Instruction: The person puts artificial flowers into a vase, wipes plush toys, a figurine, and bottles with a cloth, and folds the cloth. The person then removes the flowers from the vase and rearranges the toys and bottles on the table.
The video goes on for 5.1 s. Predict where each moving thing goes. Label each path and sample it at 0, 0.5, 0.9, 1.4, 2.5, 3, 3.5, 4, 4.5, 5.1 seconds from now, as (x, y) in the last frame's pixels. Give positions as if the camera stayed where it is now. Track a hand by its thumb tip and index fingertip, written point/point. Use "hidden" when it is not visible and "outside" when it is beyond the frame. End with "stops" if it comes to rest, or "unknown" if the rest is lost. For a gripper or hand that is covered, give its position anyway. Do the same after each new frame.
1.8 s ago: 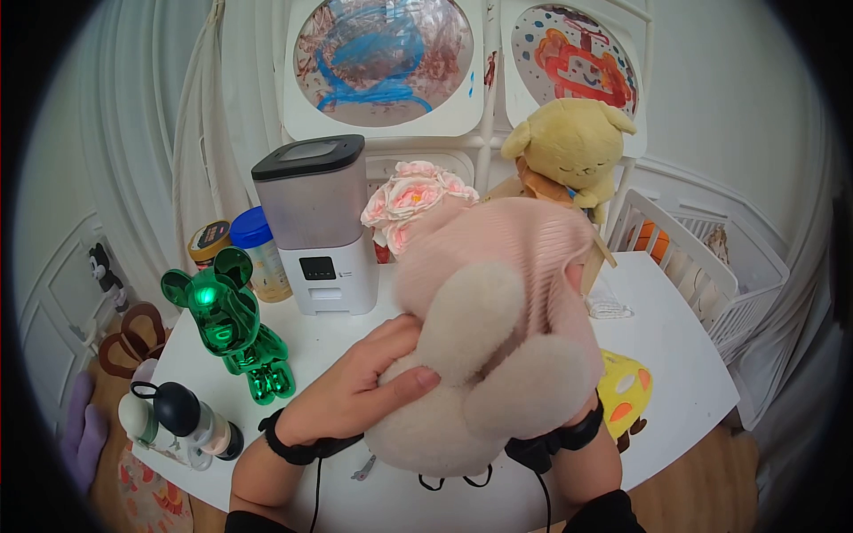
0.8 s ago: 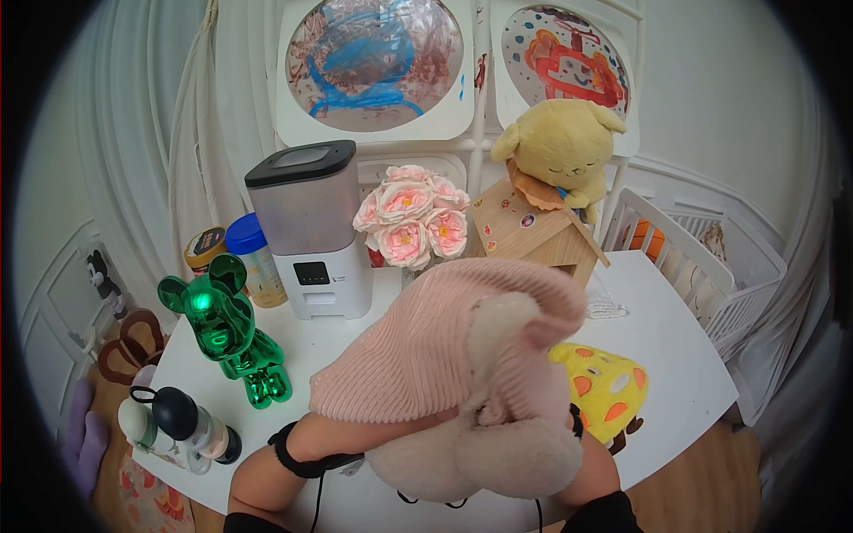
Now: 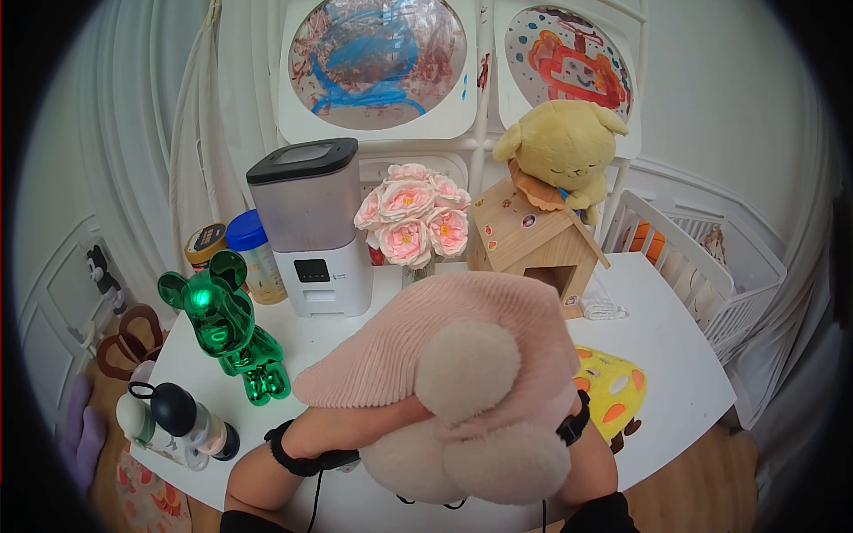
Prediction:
white plush rabbit: (446, 440) (448, 434) (442, 424) (440, 422) (405, 380) (413, 371) (401, 328) (398, 340) (381, 331) (426, 383)
pink ribbed cloth: (460, 320) hidden hidden hidden hidden (577, 304) (487, 379) (537, 341) (476, 335) (544, 310)
left hand: (437, 400)/(439, 347) (446, 402)/(444, 352) (447, 391)/(437, 363) (445, 392)/(439, 368) (414, 363)/(399, 306) (398, 336)/(383, 308) (404, 416)/(403, 329) (404, 367)/(384, 314) (410, 385)/(384, 315) (420, 362)/(421, 314)

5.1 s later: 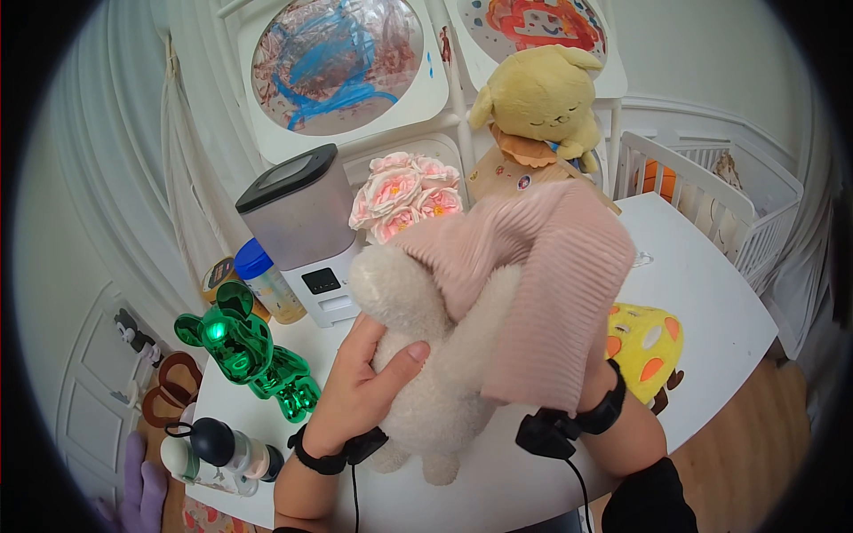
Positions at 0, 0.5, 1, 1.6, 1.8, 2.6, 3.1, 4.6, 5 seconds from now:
white plush rabbit: (433, 373) (424, 460) (460, 437) (296, 320) (312, 311) (371, 359) (402, 345) (353, 335) (358, 294)
pink ribbed cloth: (546, 273) (442, 341) (478, 329) (402, 363) (404, 339) (454, 328) (500, 289) (466, 321) (428, 329)
left hand: (422, 352)/(416, 303) (439, 389)/(430, 340) (435, 407)/(437, 343) (333, 339)/(368, 295) (334, 324)/(358, 301) (325, 313)/(355, 302) (284, 314)/(321, 273) (342, 360)/(329, 280) (401, 372)/(355, 273)
right hand: (543, 276)/(512, 259) (421, 388)/(403, 328) (486, 345)/(493, 287) (383, 407)/(371, 347) (388, 386)/(369, 337) (413, 348)/(403, 300) (463, 328)/(464, 302) (476, 316)/(480, 269) (395, 398)/(384, 355)

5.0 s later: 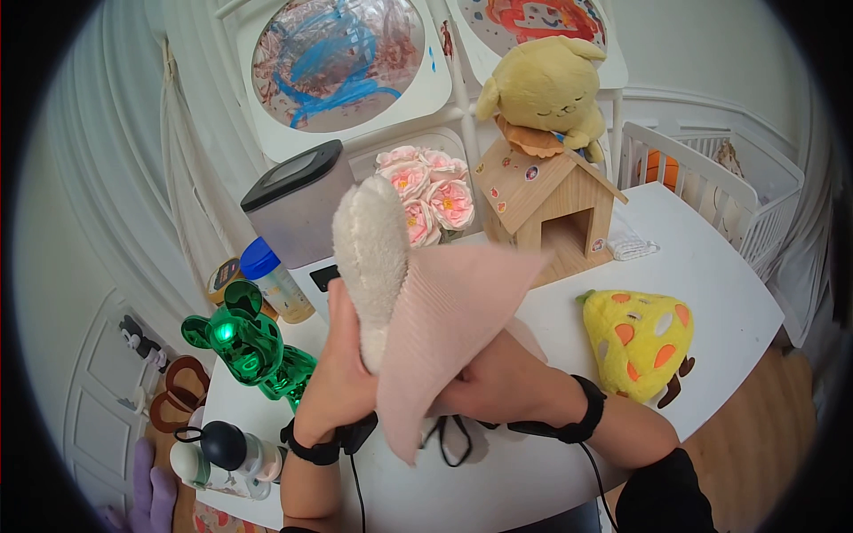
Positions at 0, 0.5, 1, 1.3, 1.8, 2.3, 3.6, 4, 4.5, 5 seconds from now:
white plush rabbit: (373, 286) (357, 301) (374, 345) (367, 322) (337, 319) (360, 348) (344, 325) (358, 356) (367, 332) (385, 360)
pink ribbed cloth: (446, 320) (429, 338) (459, 328) (436, 339) (435, 358) (449, 357) (427, 357) (455, 359) (459, 351) (482, 321)
left hand: (420, 365)/(369, 266) (385, 358)/(367, 279) (396, 415)/(377, 311) (349, 323)/(341, 284) (388, 362)/(350, 286) (406, 388)/(382, 325) (329, 316)/(314, 271) (345, 405)/(314, 263) (396, 363)/(373, 311) (417, 413)/(384, 326)
right hand: (415, 392)/(402, 348) (395, 407)/(390, 348) (433, 332)/(430, 285) (424, 359)/(416, 317) (417, 436)/(388, 362) (416, 379)/(396, 325) (414, 427)/(391, 377) (434, 411)/(410, 349) (425, 397)/(405, 315) (433, 371)/(428, 314)

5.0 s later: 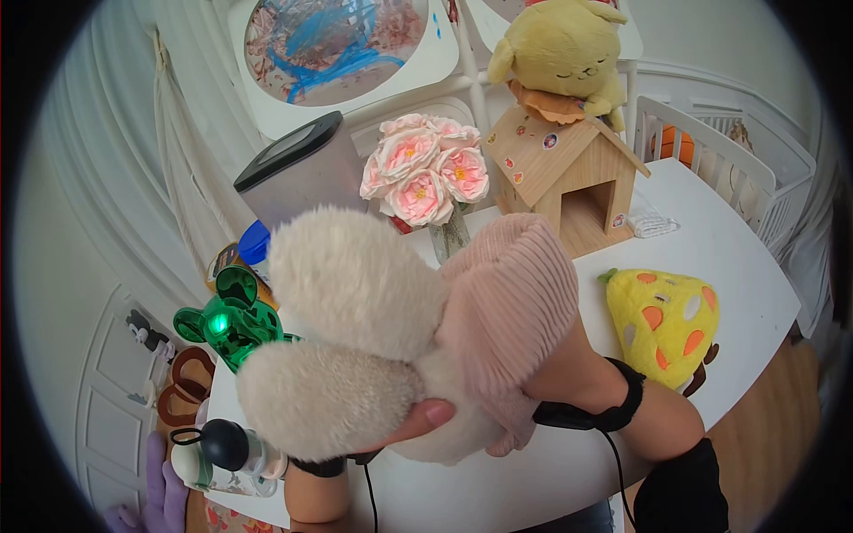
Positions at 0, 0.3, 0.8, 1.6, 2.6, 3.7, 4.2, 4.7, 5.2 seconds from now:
white plush rabbit: (393, 353) (400, 357) (350, 354) (354, 319) (372, 278) (405, 298) (410, 332) (369, 351) (414, 332)
pink ribbed cloth: (507, 306) (518, 292) (495, 352) (486, 320) (471, 287) (493, 312) (523, 305) (460, 328) (498, 308)
left hand: (432, 413)/(392, 313) (411, 398)/(391, 314) (408, 420)/(401, 370) (384, 348)/(377, 307) (350, 293)/(339, 265) (418, 324)/(361, 264) (383, 353)/(374, 293) (342, 347)/(331, 289) (433, 352)/(372, 264)
right hand: (450, 366)/(443, 299) (466, 341)/(457, 278) (456, 443)/(431, 310) (455, 402)/(434, 259) (438, 343)/(447, 259) (454, 331)/(452, 290) (524, 259)/(507, 231) (444, 354)/(438, 279) (466, 335)/(457, 300)

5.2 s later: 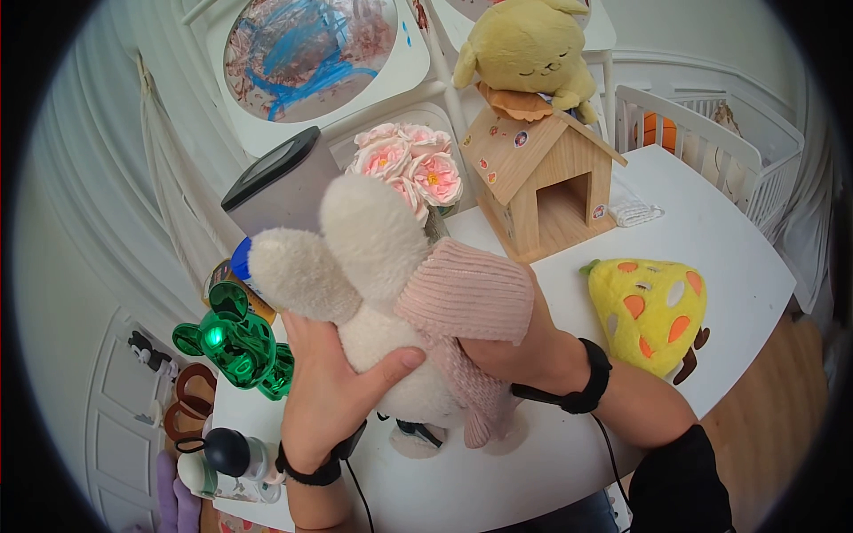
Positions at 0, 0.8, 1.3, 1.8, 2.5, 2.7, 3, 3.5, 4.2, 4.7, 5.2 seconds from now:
white plush rabbit: (386, 333) (327, 314) (370, 362) (368, 350) (349, 328) (382, 344) (334, 343) (381, 392) (326, 334) (301, 360) (389, 370)
pink ribbed cloth: (464, 306) (413, 333) (457, 330) (450, 315) (441, 351) (475, 312) (428, 323) (447, 311) (382, 315) (334, 318) (500, 419)
left hand: (406, 351)/(345, 272) (366, 343)/(351, 280) (349, 369)/(336, 273) (435, 404)/(381, 296) (393, 351)/(336, 275) (369, 363)/(337, 280) (333, 392)/(306, 309) (411, 418)/(350, 306) (279, 293)/(301, 273) (252, 351)/(266, 281) (311, 365)/(299, 325)
right hand: (436, 334)/(423, 300) (391, 378)/(375, 277) (412, 313)/(395, 280) (419, 347)/(411, 261) (425, 374)/(395, 307) (447, 324)/(423, 280) (409, 360)/(389, 276) (418, 331)/(399, 283) (382, 390)/(359, 293) (384, 395)/(335, 296) (422, 275)/(387, 310)

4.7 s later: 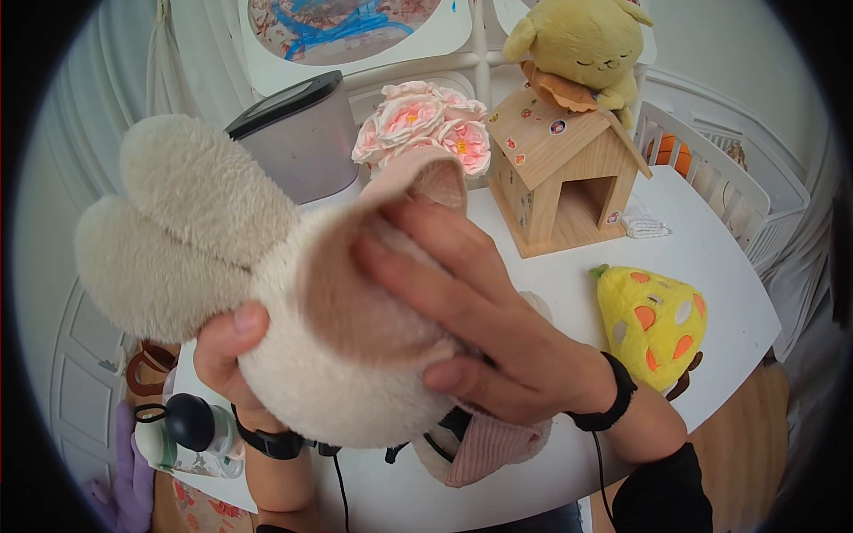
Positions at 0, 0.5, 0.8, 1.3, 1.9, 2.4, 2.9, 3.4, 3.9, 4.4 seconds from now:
white plush rabbit: (300, 333) (408, 356) (427, 285) (330, 245) (398, 231) (350, 192) (329, 211) (267, 204) (294, 228) (288, 195)
pink ribbed cloth: (367, 286) (539, 423) (506, 329) (598, 205) (502, 402) (510, 324) (672, 255) (480, 253) (529, 277) (514, 302)
left hand: (240, 318)/(264, 227) (315, 343)/(301, 288) (399, 304)/(357, 239) (251, 287)/(214, 219) (322, 285)/(268, 183) (444, 345)/(419, 290) (336, 282)/(350, 231) (316, 301)/(358, 263) (287, 303)/(349, 277) (315, 341)/(319, 289)
right hand: (424, 394)/(369, 257) (480, 247)/(416, 283) (510, 215)/(495, 234) (647, 187)/(583, 147) (475, 249)/(470, 255) (518, 259)/(477, 245) (686, 239)/(636, 184) (456, 343)/(458, 240) (540, 212)/(506, 178) (490, 270)/(470, 188)

